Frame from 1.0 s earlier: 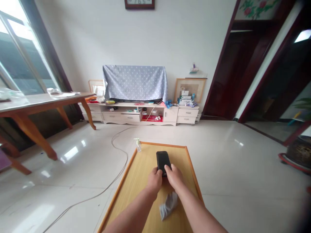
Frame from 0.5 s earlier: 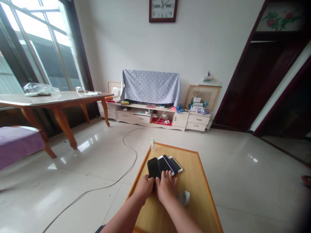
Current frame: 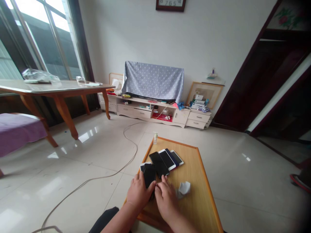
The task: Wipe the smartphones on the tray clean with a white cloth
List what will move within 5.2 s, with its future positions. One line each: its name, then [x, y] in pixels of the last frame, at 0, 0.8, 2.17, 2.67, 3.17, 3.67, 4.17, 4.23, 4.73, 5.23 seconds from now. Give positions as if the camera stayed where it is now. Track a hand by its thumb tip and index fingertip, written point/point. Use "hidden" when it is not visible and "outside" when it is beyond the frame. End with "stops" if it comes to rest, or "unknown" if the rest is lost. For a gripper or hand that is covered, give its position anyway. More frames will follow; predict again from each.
black smartphone: [150, 175] [151, 176] [152, 174] [151, 173] [146, 170] [154, 153] [159, 148] [158, 148] stops
large white smartphone: [143, 170] [157, 184] stops
glossy black smartphone: [158, 164] [157, 148] [155, 141] [155, 141] [155, 141] [155, 141] hidden hidden hidden hidden
white-framed smartphone: [167, 159] [167, 159] [166, 147] stops
small white smartphone: [177, 158] [177, 158] [177, 158] [176, 153] [176, 165] [161, 156] [163, 157] [163, 158] [165, 157] [162, 150]
left hand: [153, 182]/[144, 173] [150, 188]/[149, 174] [149, 187]/[148, 173] [148, 184]/[148, 171] [147, 175]/[143, 166] [155, 157]/[152, 151] [159, 150]/[158, 146] [157, 149]/[157, 146] [160, 154]/[158, 148] [157, 150]/[156, 146]
right hand: [160, 187]/[158, 185] [162, 164]/[167, 158] [166, 153]/[167, 149] [175, 156]/[179, 151] [175, 163]/[182, 157] [163, 158]/[165, 154] unknown

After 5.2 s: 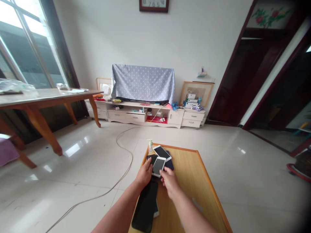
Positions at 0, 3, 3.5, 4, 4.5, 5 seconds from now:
small white smartphone: [158, 166] outside stops

